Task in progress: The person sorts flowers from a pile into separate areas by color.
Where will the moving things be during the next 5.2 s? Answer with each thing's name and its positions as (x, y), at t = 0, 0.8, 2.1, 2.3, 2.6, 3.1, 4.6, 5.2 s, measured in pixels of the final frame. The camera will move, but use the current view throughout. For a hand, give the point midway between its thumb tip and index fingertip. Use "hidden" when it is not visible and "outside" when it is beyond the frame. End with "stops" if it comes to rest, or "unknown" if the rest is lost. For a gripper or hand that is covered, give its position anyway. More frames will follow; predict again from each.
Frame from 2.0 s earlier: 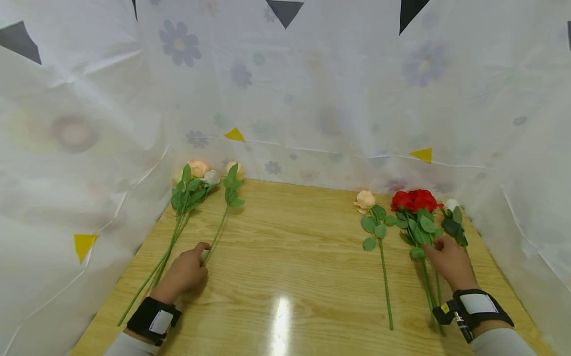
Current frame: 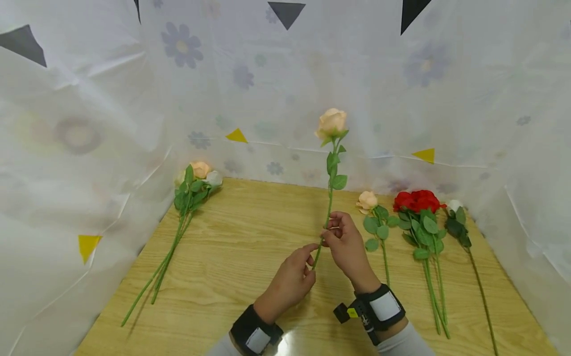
pale peach rose: (331, 192) (384, 233) (383, 244) stops
peach rose: (187, 215) (187, 215) (192, 214) (190, 214) (191, 208) (223, 191) (335, 212) (332, 215)
left hand: (318, 259) (234, 238) (176, 257) (176, 255) (179, 249) (212, 239) (318, 265) (309, 258)
right hand: (328, 223) (390, 244) (391, 258) (391, 258) (392, 257) (393, 250) (325, 228) (336, 234)

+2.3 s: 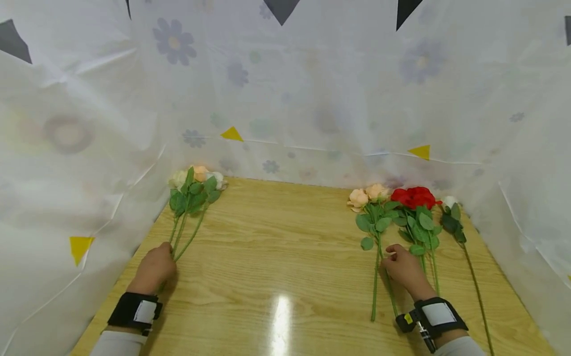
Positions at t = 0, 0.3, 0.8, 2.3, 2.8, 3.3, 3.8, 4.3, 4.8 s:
peach rose: (186, 215) (186, 208) (218, 191) (332, 211) (328, 214) (318, 203) (298, 198) (317, 196) (318, 194)
left hand: (172, 257) (174, 250) (208, 239) (315, 264) (306, 257) (304, 252) (308, 253) (312, 257) (314, 257)
right hand: (388, 256) (388, 255) (389, 248) (322, 227) (333, 232) (335, 232) (335, 230) (320, 223) (316, 222)

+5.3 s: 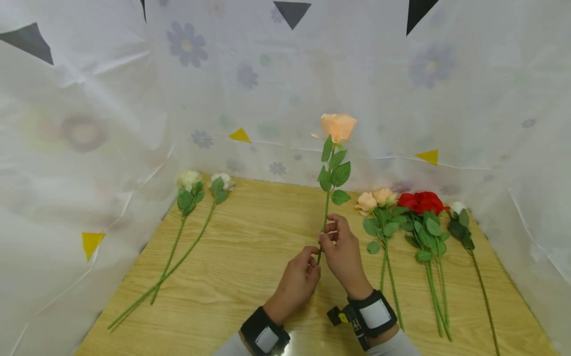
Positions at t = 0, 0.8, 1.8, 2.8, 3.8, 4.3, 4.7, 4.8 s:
peach rose: (327, 198) (389, 224) (390, 241) stops
long-stemmed white rose: (190, 251) (190, 251) (189, 251) (222, 248) (325, 238) (341, 237) (346, 240) (354, 242)
left hand: (321, 260) (233, 230) (176, 268) (217, 261) (312, 265) (323, 273) (323, 272) (313, 268)
right hand: (325, 225) (392, 239) (396, 254) (405, 241) (347, 226) (343, 228) (350, 230) (358, 230)

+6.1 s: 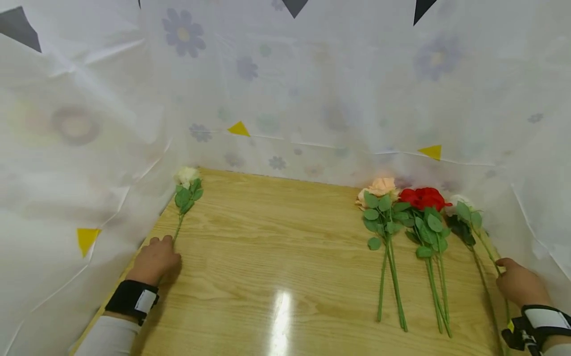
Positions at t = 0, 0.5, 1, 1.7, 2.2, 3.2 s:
cream rose: (178, 230) (180, 230) (180, 230) (190, 212) (219, 182) hidden
left hand: (174, 251) (173, 251) (171, 255) (188, 241) (225, 225) unknown

